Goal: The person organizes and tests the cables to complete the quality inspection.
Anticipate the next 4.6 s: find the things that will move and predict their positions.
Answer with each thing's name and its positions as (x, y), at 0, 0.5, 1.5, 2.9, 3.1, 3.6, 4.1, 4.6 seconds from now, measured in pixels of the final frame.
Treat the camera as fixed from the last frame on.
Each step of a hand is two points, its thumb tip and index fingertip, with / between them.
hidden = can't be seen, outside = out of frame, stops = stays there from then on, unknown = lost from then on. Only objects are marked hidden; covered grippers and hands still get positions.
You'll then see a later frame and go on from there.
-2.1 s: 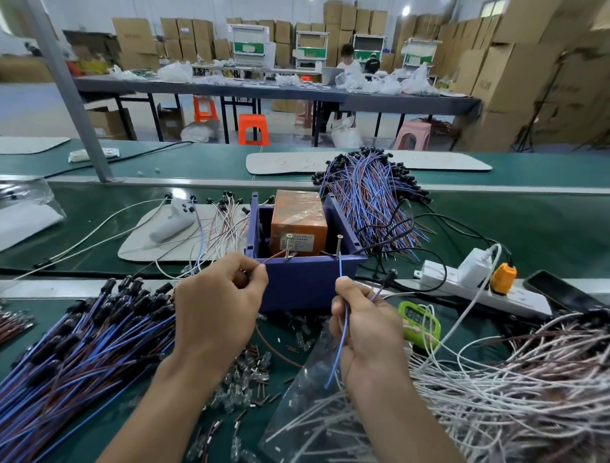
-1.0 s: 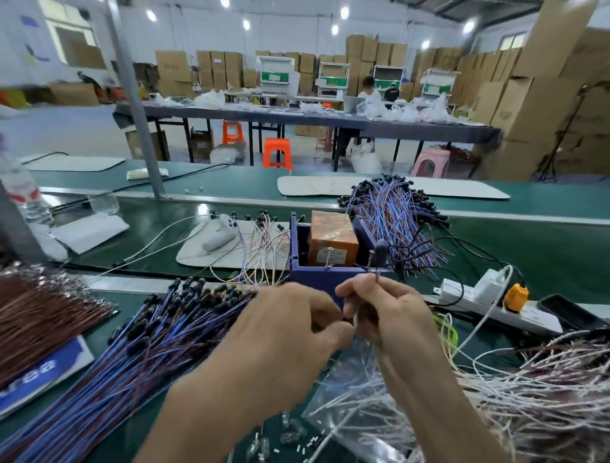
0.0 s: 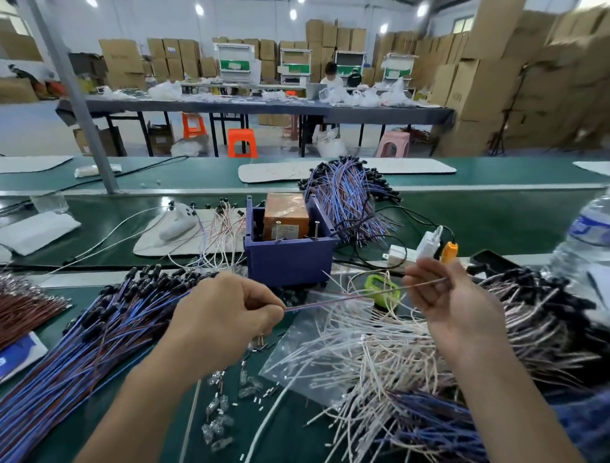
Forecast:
blue and brown cable with black socket: (355, 296) (542, 386) hidden hidden hidden hidden hidden hidden
blue and brown cable with black socket: hidden hidden hidden (183, 274) (192, 283) (235, 301) (222, 308) (241, 311)
left hand: (284, 307)/(294, 301) (485, 387)/(485, 394) (286, 312)/(295, 310) (145, 306)/(150, 297) (153, 307)/(157, 300) (185, 314)/(189, 310) (181, 313)/(185, 312) (173, 312)/(171, 308)
right hand: (446, 259)/(416, 265) outside (296, 300)/(318, 330) (213, 264)/(209, 267) (234, 285)/(222, 274) (240, 308)/(234, 283) (213, 364)/(207, 349) (309, 254)/(311, 282)

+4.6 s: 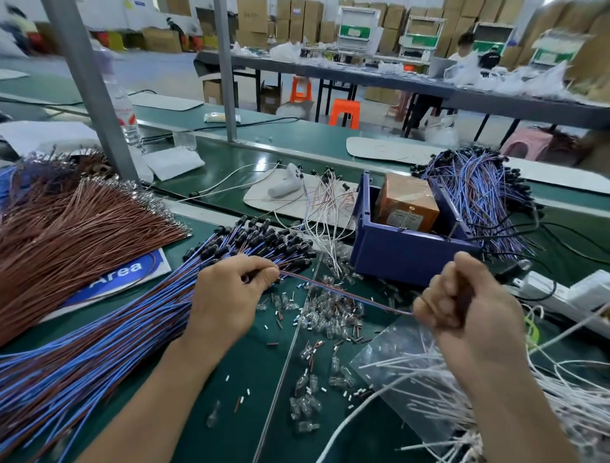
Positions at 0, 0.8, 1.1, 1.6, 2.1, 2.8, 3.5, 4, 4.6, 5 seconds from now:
blue and brown cable with black socket: (348, 295) (340, 386) (340, 398) (357, 409) (378, 417) (388, 380) (383, 378) (385, 379) (384, 380) (379, 382)
bunch of small clear bulbs: (305, 401) (305, 401) (305, 401) (305, 401) (305, 401) (305, 401) (318, 383) (344, 296) (347, 304) (347, 304)
small clear bulb: hidden (395, 279) (392, 286) (400, 290) (414, 291) (460, 285) (461, 285) (463, 288) (458, 287) (451, 285)
left hand: (276, 271)/(275, 267) (368, 282)/(369, 290) (370, 290)/(368, 286) (352, 275)/(352, 273) (353, 273)/(352, 275) (372, 285)/(363, 295) (342, 410)/(370, 374) (344, 306)/(349, 277) (342, 391)/(342, 386) (363, 295)/(371, 297)
right hand: (448, 256)/(450, 292) (354, 293)/(348, 300) (351, 305)/(352, 318) (358, 304)/(358, 314) (368, 304)/(367, 313) (408, 287)/(402, 293) (412, 288)/(408, 293) (414, 289)/(409, 294) (412, 290)/(406, 294) (403, 289)/(398, 295)

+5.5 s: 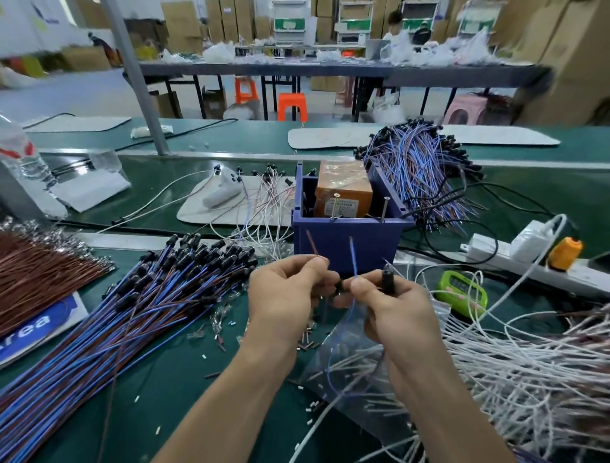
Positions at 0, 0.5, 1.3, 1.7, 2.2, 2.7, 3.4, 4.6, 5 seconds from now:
blue and brown cable with black socket: (334, 377) (359, 311) (410, 322) (411, 323) (414, 317) (414, 313) (415, 316) stops
small clear bulb: (388, 268) (455, 227) (453, 233) (449, 236) (447, 231) (456, 234) stops
left hand: (321, 263)/(330, 267) (311, 229)/(319, 238) (307, 231)/(307, 239) (307, 225)/(307, 233) (305, 221)/(307, 228) (304, 219)/(305, 226) (313, 228)/(314, 234) (305, 219)/(307, 227) (305, 220)/(307, 230)
right hand: (350, 279)/(344, 287) (402, 230)/(394, 232) (398, 241)/(401, 246) (394, 248)/(394, 252) (390, 241)/(393, 248) (396, 242)/(403, 250) (396, 244)/(400, 252) stops

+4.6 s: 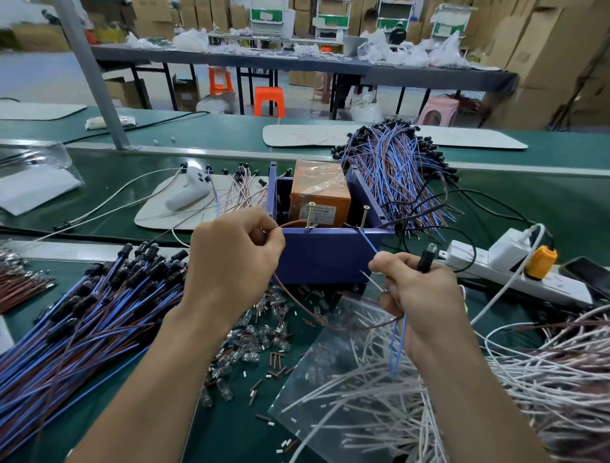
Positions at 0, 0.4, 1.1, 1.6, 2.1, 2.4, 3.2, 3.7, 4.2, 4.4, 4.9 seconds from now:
blue and brown cable with black socket: (396, 339) (399, 340) (396, 342) (395, 341) (397, 346) (395, 352) (358, 419) outside outside outside outside
left hand: (277, 230)/(279, 240) (276, 231)/(278, 243) (277, 230)/(279, 242) (279, 241)/(280, 251) (283, 236)/(284, 247) (279, 239)/(279, 249) (346, 241)/(323, 293) (322, 277)/(294, 331) (342, 301)/(338, 277) (301, 308)/(316, 286) (252, 308)/(263, 295)
right hand: (372, 259)/(373, 265) (376, 260)/(376, 265) (372, 259)/(373, 274) (376, 258)/(373, 263) (372, 262)/(372, 266) (362, 262)/(362, 272) (320, 284)/(335, 323) (313, 321)/(319, 360) (322, 356)/(343, 388) (327, 352)/(344, 386) (281, 333)/(303, 354)

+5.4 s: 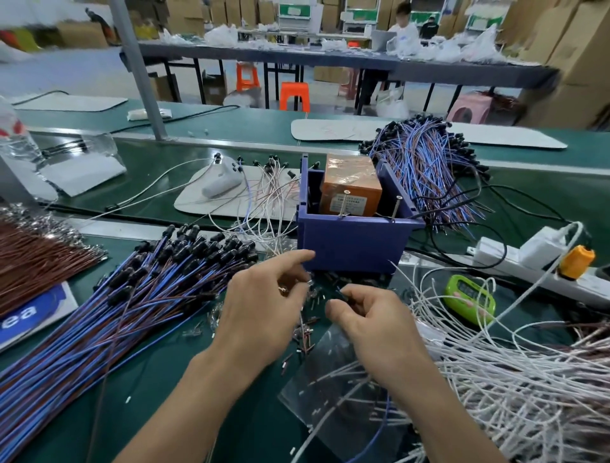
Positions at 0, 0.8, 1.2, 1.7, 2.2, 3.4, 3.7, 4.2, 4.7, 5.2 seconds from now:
blue and brown cable with black socket: (384, 415) (355, 408) (357, 407) (366, 418) (365, 419) (362, 419) (362, 419) (357, 415) stops
small clear bulb: (307, 285) (335, 293) (337, 299) (336, 312) (328, 313) (331, 303) (330, 305) (331, 301) stops
left hand: (306, 282)/(316, 248) (335, 303)/(333, 276) (331, 304)/(341, 284) (329, 312)/(347, 297) (323, 314)/(340, 297) (328, 306)/(333, 285) stops
right hand: (325, 299)/(331, 315) (327, 326)/(331, 316) (328, 321)/(315, 314) (330, 343)/(322, 332) (336, 343)/(317, 332) (333, 317)/(343, 303) (333, 317)/(343, 305) (335, 314)/(344, 302) (335, 318)/(343, 304) (335, 312)/(342, 301)

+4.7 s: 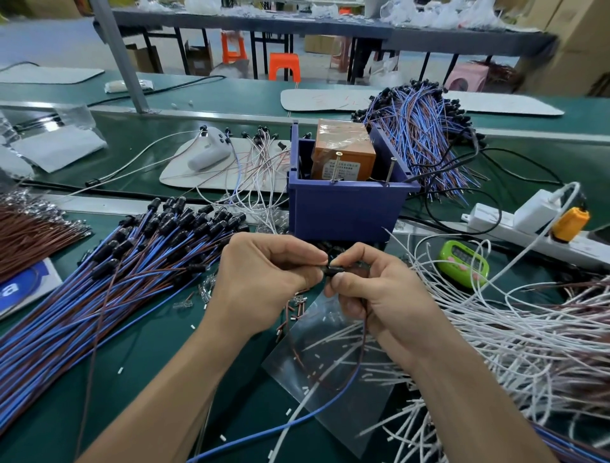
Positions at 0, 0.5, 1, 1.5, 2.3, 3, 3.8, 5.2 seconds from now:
blue and brown cable with black socket: (353, 377) (352, 375) (351, 374) (346, 375) (351, 373) (354, 372) (357, 371) (356, 360)
small clear bulb: (324, 270) (325, 266) (327, 266) (337, 262) (338, 274) (327, 274) (327, 271) (327, 247)
left hand: (321, 273)/(328, 252) (322, 271)/(326, 250) (325, 270)/(328, 248) (335, 266)/(331, 244) (333, 274)/(346, 260) (318, 274)/(334, 260) (318, 274)/(333, 251) (326, 247)/(321, 242)
right hand: (328, 284)/(336, 269) (328, 278)/(335, 266) (332, 279)/(335, 264) (361, 281)/(348, 264) (342, 286)/(340, 273) (333, 278)/(330, 272) (332, 278)/(329, 269) (353, 266)/(340, 253)

